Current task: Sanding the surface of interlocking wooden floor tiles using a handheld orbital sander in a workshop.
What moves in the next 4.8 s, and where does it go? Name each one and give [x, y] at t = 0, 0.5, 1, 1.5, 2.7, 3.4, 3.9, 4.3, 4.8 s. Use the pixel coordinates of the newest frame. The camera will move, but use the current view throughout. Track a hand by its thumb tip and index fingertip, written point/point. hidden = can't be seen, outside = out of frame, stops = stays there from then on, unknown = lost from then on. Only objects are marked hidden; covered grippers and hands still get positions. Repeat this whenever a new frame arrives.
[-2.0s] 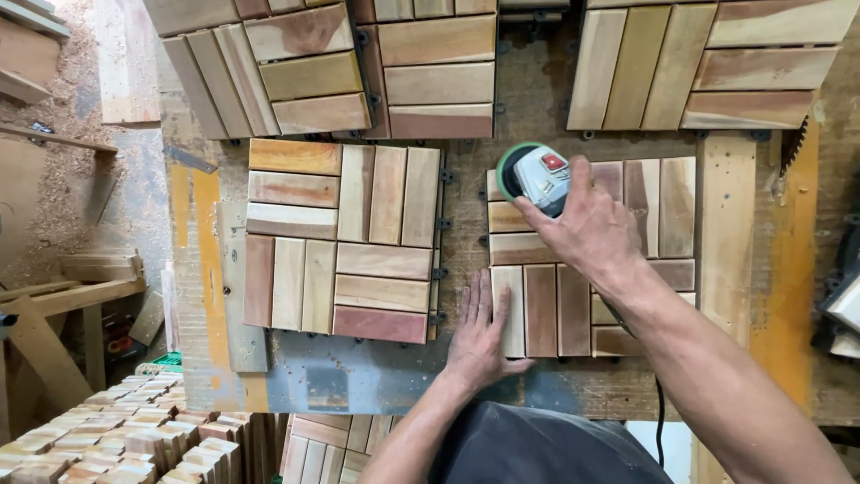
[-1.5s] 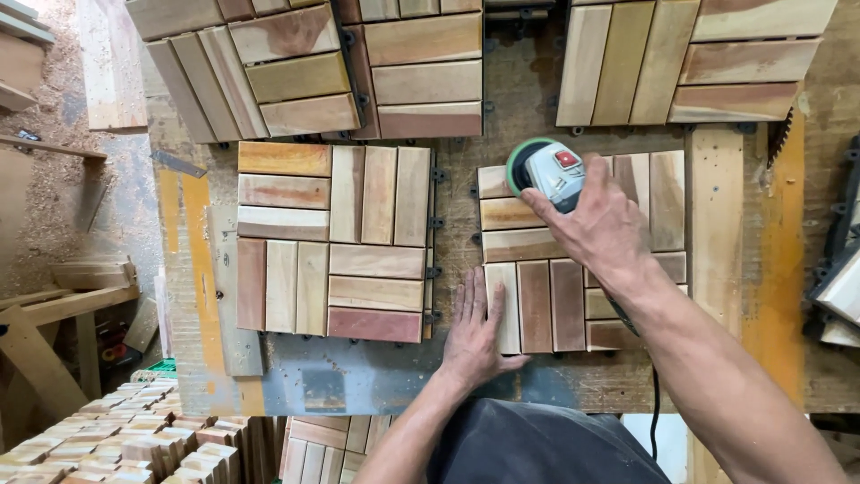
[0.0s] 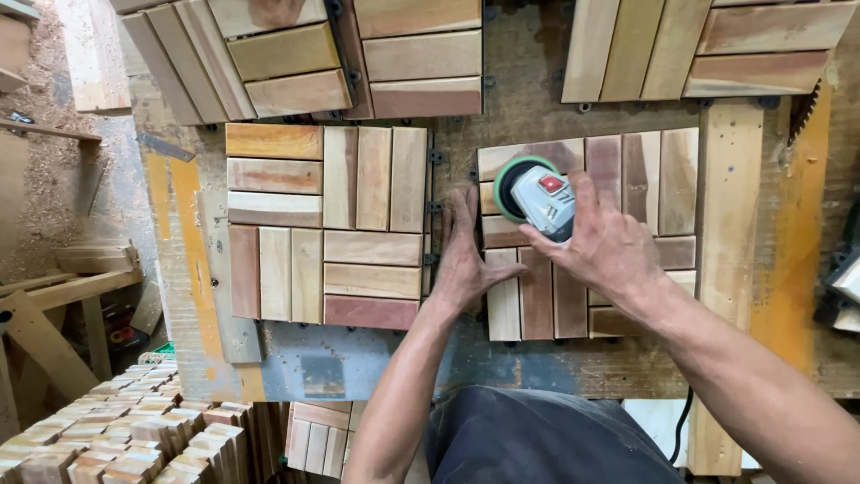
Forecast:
grey handheld sander with green pad: [542, 199] [634, 198] [542, 245] [635, 242] [610, 243] [530, 335] [533, 275] [567, 335] [594, 289]
left hand: [528, 270]/[455, 194] [524, 287]/[480, 188] [486, 298]/[486, 190] [505, 232]/[482, 193] [490, 207]/[482, 189] [505, 216]/[497, 176] [499, 189]/[505, 164] [496, 209]/[505, 164] [503, 222]/[506, 165]
right hand: [522, 237]/[577, 175] [607, 224]/[675, 188] [530, 279]/[574, 225] [619, 270]/[674, 226] [589, 274]/[650, 228] [528, 374]/[548, 305] [525, 316]/[563, 247] [563, 378]/[588, 306] [587, 330]/[621, 261]

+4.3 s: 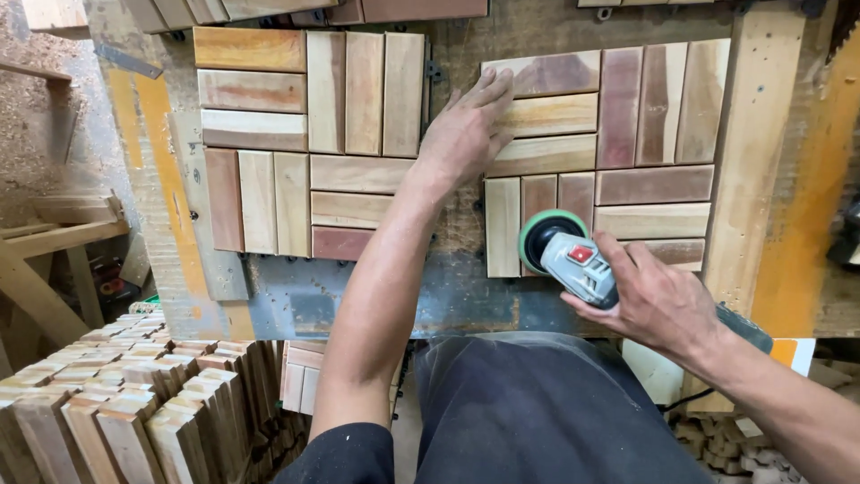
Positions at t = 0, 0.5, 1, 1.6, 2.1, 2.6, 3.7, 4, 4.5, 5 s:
grey handheld sander with green pad: [575, 265] [607, 216] [603, 259] [604, 194] [610, 249] [763, 199] [702, 203] [763, 200] [665, 237] [746, 248]
left hand: [503, 131]/[515, 79] [510, 147]/[516, 79] [510, 146]/[515, 84] [508, 146]/[515, 88] [535, 157]/[520, 98] [581, 269]/[568, 192] [595, 270]/[587, 192] [595, 259]/[588, 183] [594, 234]/[575, 151] [590, 239]/[576, 153]
right hand: [568, 310]/[599, 234] [597, 260]/[638, 185] [589, 310]/[632, 225] [590, 240]/[640, 160] [598, 284]/[638, 226] [744, 214]/[803, 198] [676, 221]/[747, 190] [730, 215]/[803, 202] [640, 262]/[704, 229] [703, 271]/[788, 253]

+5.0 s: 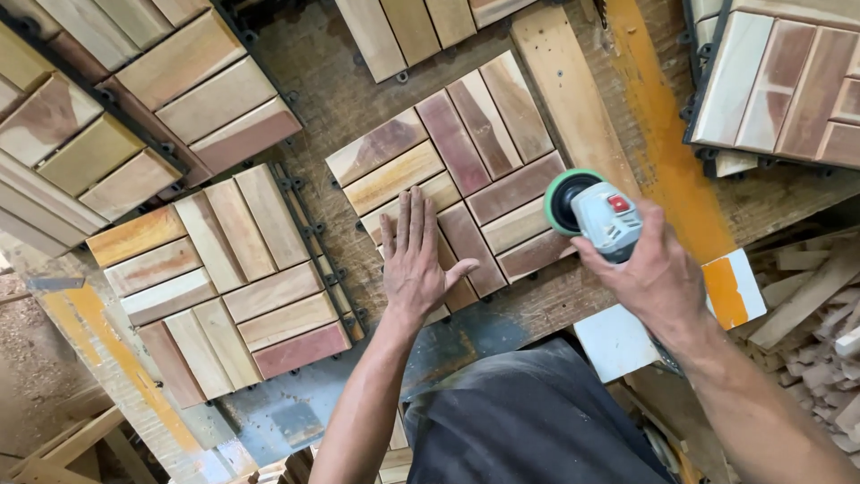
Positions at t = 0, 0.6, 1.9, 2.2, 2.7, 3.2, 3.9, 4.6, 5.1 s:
grey handheld sander with green pad: [603, 218] [531, 285] [598, 248] [554, 240] [553, 172] [498, 188] [521, 219] [514, 218] [585, 183]
left hand: [483, 263]/[431, 200] [478, 273]/[432, 202] [471, 266]/[430, 202] [476, 271]/[430, 203] [470, 277]/[420, 201] [469, 266]/[416, 199] [471, 263]/[425, 202] [446, 251]/[390, 210] [468, 318]/[404, 253]
right hand: [577, 254]/[641, 206] [520, 317]/[557, 261] [576, 286]/[634, 232] [540, 278]/[585, 222] [540, 202]/[587, 157] [489, 223]/[527, 160] [509, 257]/[547, 192] [502, 259]/[534, 190] [565, 220]/[615, 157]

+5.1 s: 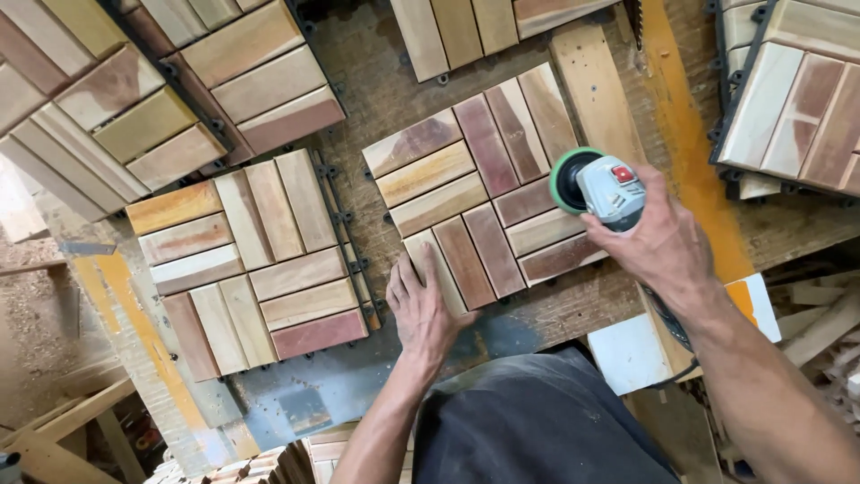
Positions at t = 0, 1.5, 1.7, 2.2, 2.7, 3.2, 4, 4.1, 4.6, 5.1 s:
grey handheld sander with green pad: [609, 190] [618, 265] [619, 270] [596, 274] [547, 296] [615, 270] [538, 301] [550, 295] [638, 263] [592, 262]
wooden floor tile with purple and yellow slats: [490, 200] [471, 228] [473, 213] [481, 201] stops
left hand: [479, 318]/[424, 246] [423, 144]/[388, 176] [455, 110]/[410, 139] [476, 158]/[448, 113] [468, 189]/[440, 144] stops
right hand: [587, 223]/[639, 167] [608, 310]/[637, 238] [606, 310]/[636, 245] [579, 309]/[617, 244] [538, 338]/[564, 269] [593, 308]/[640, 246] [535, 335]/[558, 273] [544, 331]/[569, 272] [612, 298]/[666, 245] [573, 302]/[616, 240]

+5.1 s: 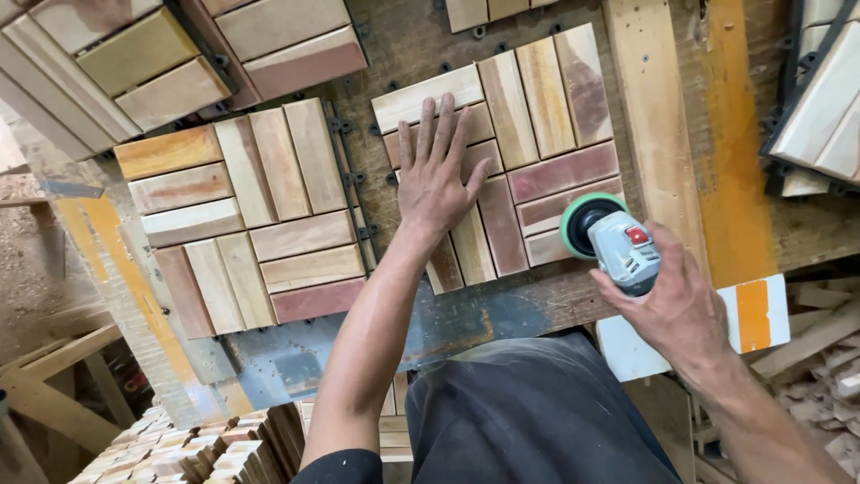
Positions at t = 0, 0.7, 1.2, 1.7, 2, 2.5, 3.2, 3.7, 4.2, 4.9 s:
grey handheld sander with green pad: [621, 247] [561, 247] [640, 217] [587, 220] [556, 198] [646, 166] [577, 163] [635, 139] [537, 111] [602, 175]
left hand: [492, 159]/[468, 107] [491, 158]/[469, 109] [488, 159]/[469, 113] [487, 158]/[469, 114] [479, 155]/[467, 114] [547, 259]/[515, 197] [525, 231]/[472, 179] [506, 173]/[444, 119] [496, 172]/[435, 124] [493, 173]/[446, 124]
right hand: [596, 288]/[651, 227] [546, 282]/[586, 220] [612, 248]/[673, 203] [567, 253]/[616, 198] [542, 236]/[581, 175] [611, 196]/[681, 150] [552, 204]/[608, 140] [606, 168]/[670, 122] [519, 145]/[568, 81] [582, 213]/[632, 147]

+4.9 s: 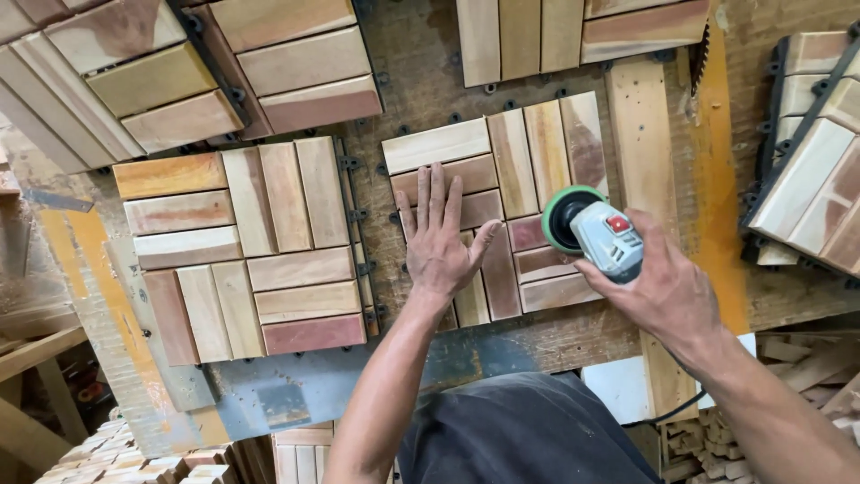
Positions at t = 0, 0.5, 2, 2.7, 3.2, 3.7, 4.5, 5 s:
grey handheld sander with green pad: [603, 238] [602, 153] [579, 189] [630, 182] [550, 142] [568, 150] [592, 242] [601, 242]
left hand: [499, 225]/[457, 174] [499, 222]/[463, 174] [501, 225]/[461, 182] [500, 228]/[456, 179] [487, 230]/[441, 181] [492, 229]/[452, 183] [497, 230]/[463, 186] [497, 233]/[462, 186]
right hand: [583, 272]/[632, 214] [576, 182]/[632, 130] [562, 227]/[606, 167] [604, 214]/[661, 170] [528, 173]/[580, 117] [543, 182]/[595, 133] [573, 268]/[626, 221] [581, 269]/[632, 221]

